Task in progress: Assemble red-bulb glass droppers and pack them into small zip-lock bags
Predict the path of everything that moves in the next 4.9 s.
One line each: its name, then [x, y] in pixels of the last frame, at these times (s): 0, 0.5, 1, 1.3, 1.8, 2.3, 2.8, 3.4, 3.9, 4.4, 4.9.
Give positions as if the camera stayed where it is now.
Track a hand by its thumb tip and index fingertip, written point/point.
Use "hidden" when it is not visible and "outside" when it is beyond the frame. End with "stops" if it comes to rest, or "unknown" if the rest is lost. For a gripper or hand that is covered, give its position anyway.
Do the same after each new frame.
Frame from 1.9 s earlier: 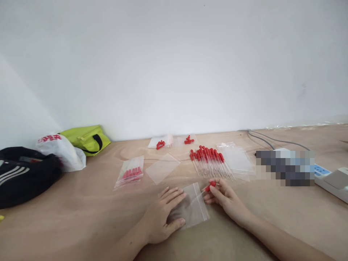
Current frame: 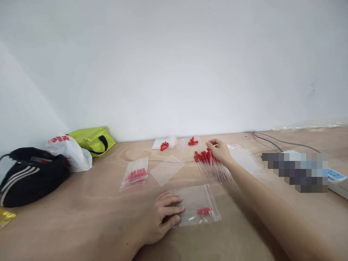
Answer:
red-bulb glass dropper: [210, 155] [227, 185] [199, 200] [197, 206] [197, 206] [197, 206] [197, 206] [197, 206] hidden hidden hidden
red-bulb glass dropper: hidden hidden hidden hidden [213, 157] [227, 185] [225, 185] [224, 184] [199, 200] [193, 203] [193, 203]
left hand: [180, 220]/[188, 211] [181, 221]/[187, 211] [181, 221]/[185, 199] [181, 221]/[183, 208] [179, 220]/[175, 216] [181, 222]/[183, 203] [180, 222]/[183, 201] [180, 222]/[183, 201] [179, 222]/[182, 198] [182, 224]/[186, 202] [182, 225]/[187, 203]
right hand: [208, 142]/[209, 145] [233, 170]/[232, 175] [210, 200]/[213, 201] [213, 189]/[210, 189] [207, 149]/[207, 149] [231, 165]/[232, 168] [232, 171]/[233, 173] [231, 170]/[232, 173] [208, 196]/[210, 200] [214, 163]/[213, 162] [220, 146]/[220, 149]

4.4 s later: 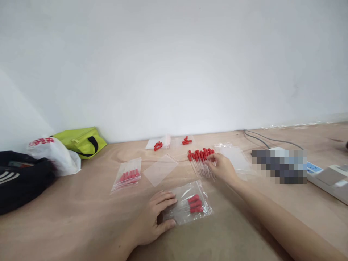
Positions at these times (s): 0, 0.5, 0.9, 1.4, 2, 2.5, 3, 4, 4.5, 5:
red-bulb glass dropper: hidden [213, 156] [216, 181] [192, 195] [185, 197] [185, 197] [185, 197] hidden hidden hidden
red-bulb glass dropper: hidden hidden hidden hidden hidden [210, 159] [212, 180] [190, 197] [187, 199] hidden
left hand: [176, 224]/[179, 202] [176, 224]/[180, 203] [175, 223]/[179, 202] [175, 224]/[178, 197] [174, 224]/[183, 208] [174, 224]/[182, 205] [174, 223]/[182, 202] [174, 223]/[183, 203] [174, 222]/[181, 202] [198, 205]/[197, 181]
right hand: [206, 162]/[206, 161] [212, 145]/[213, 148] [224, 167]/[224, 173] [201, 187]/[205, 188] [201, 155]/[201, 154] [208, 146]/[208, 147] [221, 167]/[220, 169] [200, 190]/[202, 193] [199, 191]/[199, 183] [201, 187]/[203, 178]

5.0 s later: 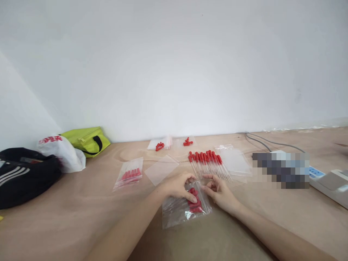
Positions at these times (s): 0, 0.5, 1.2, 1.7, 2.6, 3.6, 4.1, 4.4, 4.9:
clear zip-lock bag: [185, 205] [165, 191] [141, 170] [147, 170] stops
clear zip-lock bag: [162, 170] [162, 170] [162, 170] [178, 181] [182, 195] [181, 194] [179, 196] [184, 200] [184, 202]
red-bulb glass dropper: hidden hidden hidden hidden [216, 158] [195, 189] [187, 194] [186, 202] [187, 202]
left hand: [197, 205]/[196, 181] [172, 184]/[173, 174] [143, 179]/[148, 174] [183, 203]/[182, 181] [177, 217]/[183, 199] [177, 211]/[180, 191] [178, 212]/[183, 193] [174, 210]/[180, 199] [171, 209]/[180, 202]
right hand: [200, 187]/[203, 179] [202, 184]/[204, 179] [202, 185]/[203, 179] [202, 183]/[202, 180] [216, 144]/[215, 150] [205, 183]/[205, 185] [195, 193]/[199, 191] [197, 201]/[202, 205] [204, 156]/[203, 156]

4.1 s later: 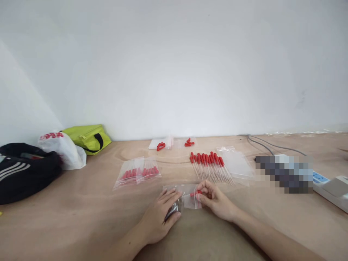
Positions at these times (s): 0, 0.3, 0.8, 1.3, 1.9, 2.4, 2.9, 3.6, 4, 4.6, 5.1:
clear zip-lock bag: [183, 198] [188, 202] [187, 204] [189, 203] stops
red-bulb glass dropper: [189, 195] [188, 203] stops
red-bulb glass dropper: hidden hidden hidden [217, 165] [206, 186] [190, 196] [189, 201] stops
red-bulb glass dropper: hidden hidden hidden hidden hidden hidden [213, 163] [219, 180] [205, 186] [189, 195] [187, 199]
left hand: [178, 213]/[184, 194] [174, 211]/[181, 200] [172, 210]/[181, 203] [173, 214]/[183, 204] [174, 214]/[181, 194] [174, 214]/[183, 200] [174, 214]/[183, 201] [173, 213]/[183, 202] [174, 213]/[182, 195] [175, 213]/[182, 196] [174, 214]/[184, 203]
right hand: [197, 195]/[200, 192] [198, 202]/[203, 207] [205, 157]/[205, 157] [220, 152]/[219, 156] [216, 178]/[216, 181] [201, 194]/[198, 197] [209, 163]/[209, 161] [219, 175]/[226, 164] [210, 181]/[211, 180] [202, 190]/[201, 195] [211, 173]/[211, 175]

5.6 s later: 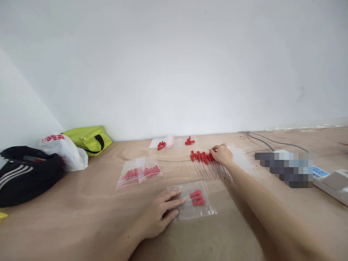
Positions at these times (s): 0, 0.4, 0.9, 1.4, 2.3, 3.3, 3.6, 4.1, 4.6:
red-bulb glass dropper: [214, 157] [221, 167] [214, 179] [196, 189] [187, 190] stops
red-bulb glass dropper: hidden hidden hidden hidden hidden [221, 182] [217, 184] [205, 196] [195, 204]
right hand: [211, 149]/[212, 150] [228, 151]/[229, 154] [224, 169]/[224, 174] [202, 190]/[203, 187] [212, 168]/[211, 168] [220, 178]/[226, 165] [219, 180]/[224, 172] [215, 190]/[217, 191] [206, 200]/[208, 209]

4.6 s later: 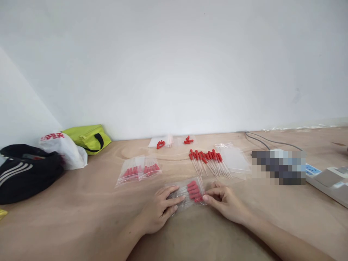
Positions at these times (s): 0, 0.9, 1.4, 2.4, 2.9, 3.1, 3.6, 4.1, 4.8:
clear zip-lock bag: [186, 194] [184, 201] [167, 146] [149, 167] stops
clear zip-lock bag: hidden hidden hidden [232, 155] [179, 185] [171, 204] [174, 201] [175, 201] [176, 199]
red-bulb glass dropper: hidden hidden hidden hidden hidden hidden [207, 163] [217, 177] [198, 190]
left hand: [175, 207]/[186, 199] [192, 196]/[189, 175] [171, 154]/[169, 152] [146, 178]/[152, 169] [170, 183]/[171, 175] [168, 185]/[171, 176] [185, 216]/[190, 196] [185, 217]/[190, 195] [183, 211]/[186, 191]
right hand: [204, 197]/[205, 206] [204, 197]/[202, 188] [219, 174]/[220, 170] [238, 155]/[240, 156] [185, 189]/[192, 195] [201, 175]/[205, 181] [210, 166]/[210, 168] [214, 175]/[218, 163] [203, 186]/[204, 184]

